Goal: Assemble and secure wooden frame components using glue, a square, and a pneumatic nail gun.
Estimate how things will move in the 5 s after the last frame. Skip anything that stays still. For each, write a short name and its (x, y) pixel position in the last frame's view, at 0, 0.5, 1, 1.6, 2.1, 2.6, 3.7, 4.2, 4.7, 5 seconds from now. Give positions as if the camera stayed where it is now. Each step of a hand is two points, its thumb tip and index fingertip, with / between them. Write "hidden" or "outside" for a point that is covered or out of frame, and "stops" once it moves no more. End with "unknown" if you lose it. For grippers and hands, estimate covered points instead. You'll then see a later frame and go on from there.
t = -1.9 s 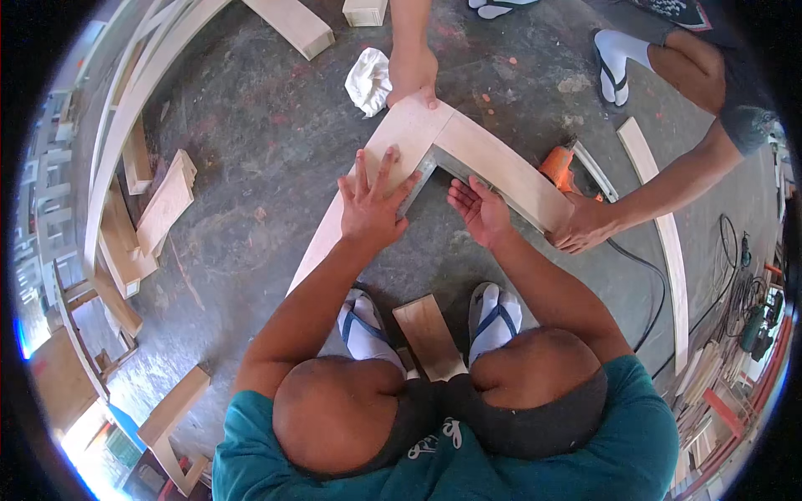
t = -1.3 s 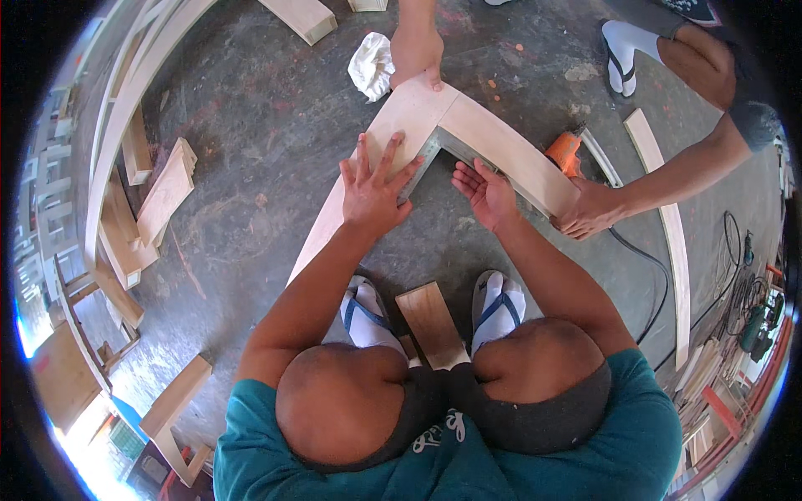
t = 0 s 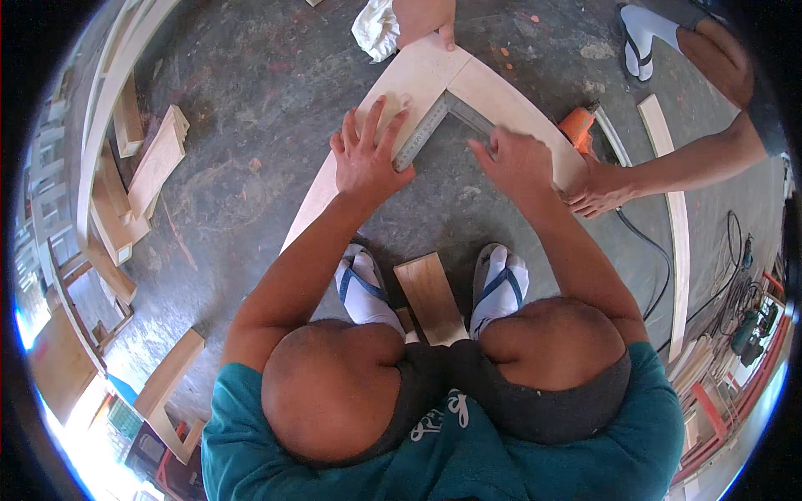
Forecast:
left hand: (404, 170)/(405, 113) (410, 166)/(407, 110) (415, 160)/(405, 108) (400, 186)/(405, 128) (400, 178)/(403, 127) (401, 183)/(388, 132) (379, 211)/(374, 151) (382, 206)/(399, 158) (386, 201)/(398, 159) (382, 182)/(362, 136)
right hand: (470, 165)/(498, 161) (468, 120)/(490, 72) stops

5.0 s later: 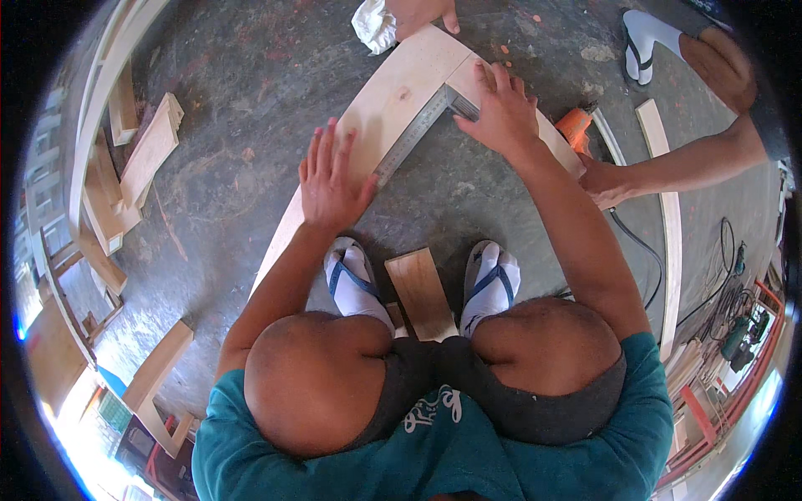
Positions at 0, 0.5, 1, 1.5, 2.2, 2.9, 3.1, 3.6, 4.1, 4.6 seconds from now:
left hand: (372, 176)/(353, 129) (363, 178)/(349, 136) (363, 177)/(349, 136) (383, 197)/(359, 138) (372, 195)/(363, 136) (374, 194)/(364, 135) (375, 195)/(364, 135) (377, 191)/(364, 135) (379, 193)/(363, 134) (375, 195)/(372, 138)
right hand: (464, 116)/(482, 62) (463, 116)/(481, 63) (464, 116)/(482, 63) (464, 117)/(483, 64) (465, 116)/(482, 52) (468, 112)/(448, 50) stops

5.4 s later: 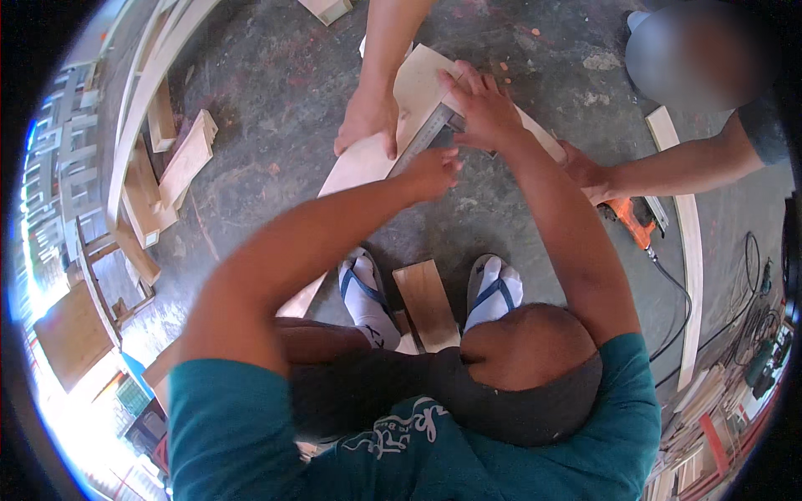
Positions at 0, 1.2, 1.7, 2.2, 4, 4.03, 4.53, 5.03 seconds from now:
metal try square: (430, 128) (463, 131) (474, 124) (487, 126) (536, 172) (538, 172) (560, 208) (545, 193)
orange pneumatic nail gun: (629, 213) (629, 213) (626, 228) (630, 276) (581, 110) (586, 111) (636, 150) (644, 156)
left hand: (452, 182)/(455, 169) (509, 145)/(509, 156) (521, 137)/(522, 151) (532, 143)/(531, 153) (597, 189)/(592, 200) (597, 193)/(593, 204) (584, 252)/(575, 256) (579, 241)/(563, 246)
right hand: (463, 133)/(443, 72) (632, 247)/(649, 230) (635, 247)/(646, 234) (656, 318)/(674, 314) (591, 128)/(612, 128) (593, 132)/(614, 132) (612, 157)/(636, 157) (619, 157)/(643, 164)

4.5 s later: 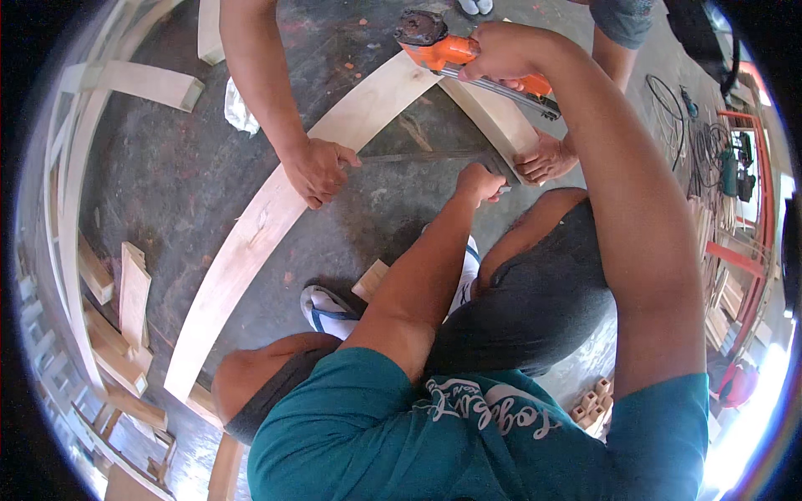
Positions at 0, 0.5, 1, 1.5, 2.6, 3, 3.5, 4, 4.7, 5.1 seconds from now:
metal try square: (457, 155) (437, 150) (421, 151) (406, 154) (444, 104) (441, 120) (450, 109) (460, 102) stops
orange pneumatic nail gun: (456, 55) (464, 52) (465, 52) (470, 51) (493, 45) (487, 45) (487, 43) (494, 44) stops
left hand: (500, 178)/(495, 186) (490, 171)/(479, 184) (493, 187)/(477, 196) (494, 204)/(481, 206) (388, 98)/(406, 104) (407, 124)/(413, 130) (397, 110)/(395, 112) (411, 107)/(410, 109) (403, 108)/(405, 115) (402, 109)/(406, 111)
right hand: (466, 82)/(488, 69) (473, 78)/(498, 71) (474, 76)/(504, 78) (481, 73)/(511, 79) (497, 69)/(528, 79) (488, 67)/(520, 76) (493, 70)/(523, 79) (505, 71)/(519, 68) stops

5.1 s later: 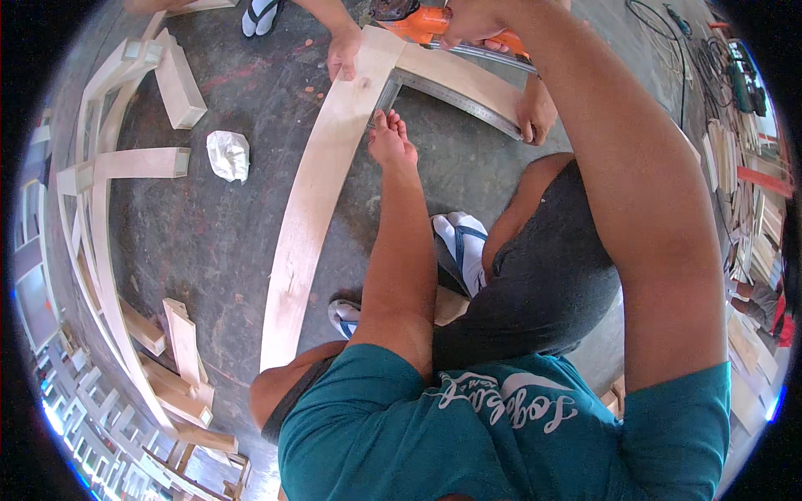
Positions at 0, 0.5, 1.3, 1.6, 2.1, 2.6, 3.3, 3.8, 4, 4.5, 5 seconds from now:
metal try square: (426, 85) (428, 85) (427, 85) (426, 84) (427, 85) (427, 85) (410, 86) (401, 88) stops
orange pneumatic nail gun: (430, 24) (433, 24) (434, 24) (431, 24) (433, 26) (431, 25) (512, 130) (551, 204) (544, 198) stops
left hand: (376, 112)/(381, 111) (377, 111)/(382, 111) (377, 112)/(380, 111) (376, 111)/(377, 112) (376, 114)/(377, 113) (375, 114)/(376, 112) (356, 112)/(360, 112) (349, 115)/(352, 116) stops
right hand: (450, 46)/(469, 37) (452, 47)/(475, 41) (454, 48)/(473, 37) (450, 46)/(471, 37) (452, 49)/(473, 39) (451, 48)/(473, 39) (528, 149)/(528, 127) (555, 223)/(554, 200) (551, 212)/(551, 191) (540, 219)/(546, 193) (541, 220)/(544, 193)

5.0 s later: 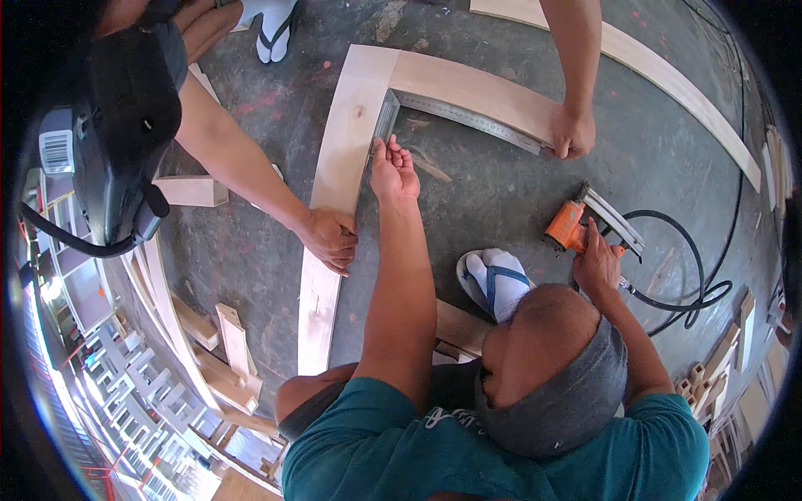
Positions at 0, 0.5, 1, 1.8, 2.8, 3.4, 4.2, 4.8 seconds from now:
orange pneumatic nail gun: (585, 227) (553, 216) (415, 49) (406, 44) (384, 55) (402, 58) (395, 45) (406, 51)
left hand: (375, 141)/(380, 139) (377, 141)/(382, 140) (388, 134)/(392, 132) stops
right hand: (585, 252)/(591, 221) (564, 237)/(564, 213) (394, 50)/(421, 56) (381, 50)/(418, 57) (357, 59)/(392, 61) (376, 70)/(420, 61) (369, 55)/(406, 51) (385, 59)/(421, 57)

